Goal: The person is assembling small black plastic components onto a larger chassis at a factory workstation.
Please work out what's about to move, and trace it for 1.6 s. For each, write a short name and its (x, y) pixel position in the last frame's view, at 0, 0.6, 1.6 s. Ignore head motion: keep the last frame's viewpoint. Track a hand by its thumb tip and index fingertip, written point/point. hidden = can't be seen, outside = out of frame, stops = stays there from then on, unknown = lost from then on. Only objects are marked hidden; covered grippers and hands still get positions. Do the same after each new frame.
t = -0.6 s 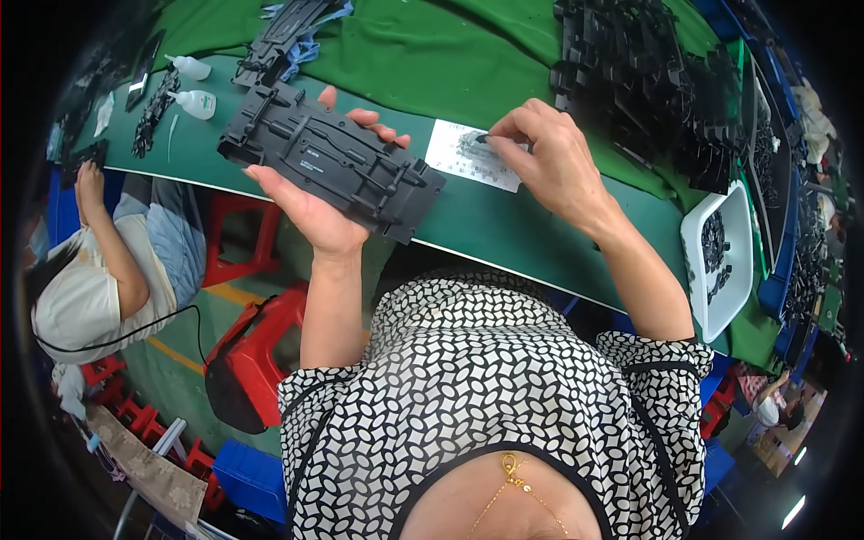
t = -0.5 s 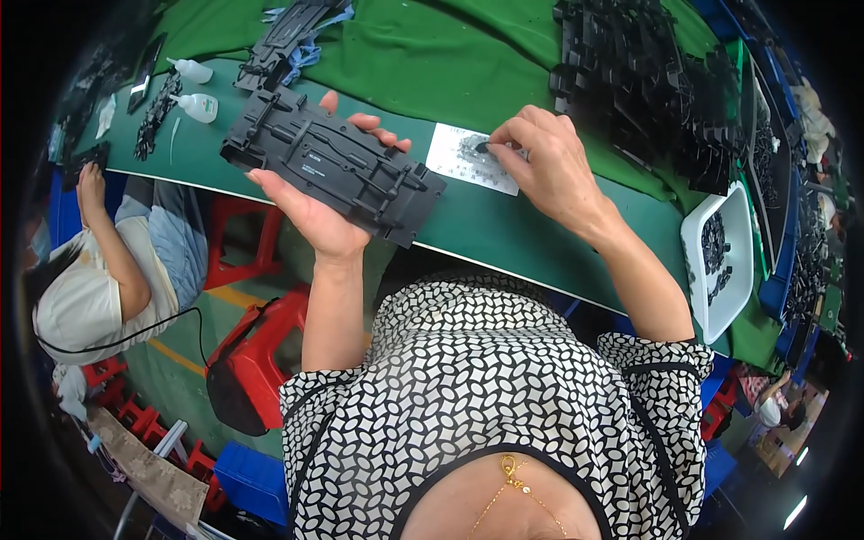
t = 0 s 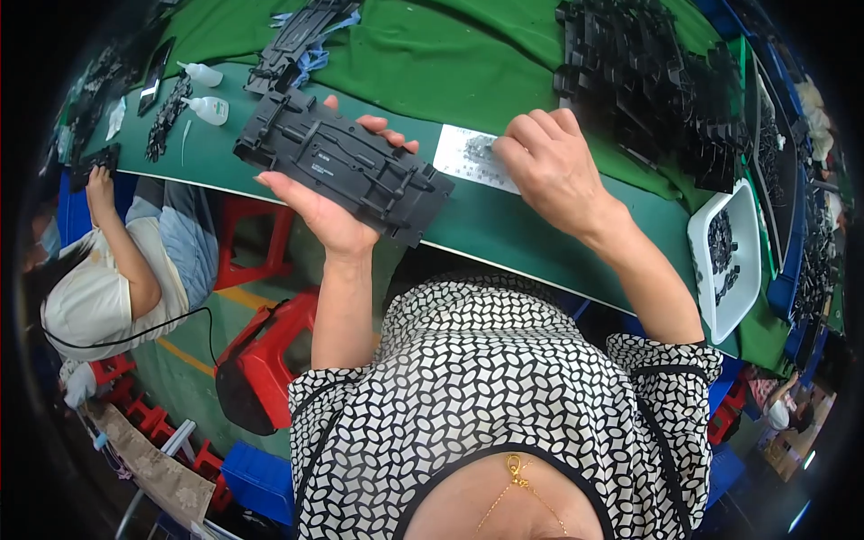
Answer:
black plastic chassis: (344, 166) (348, 162) (366, 160)
small black plastic component: (491, 148) (483, 190) (478, 212)
left hand: (253, 183)/(337, 100) (254, 178)/(350, 92) (256, 189)/(394, 88)
right hand: (517, 155)/(516, 152) (516, 203)/(507, 191) (511, 228)/(506, 223)

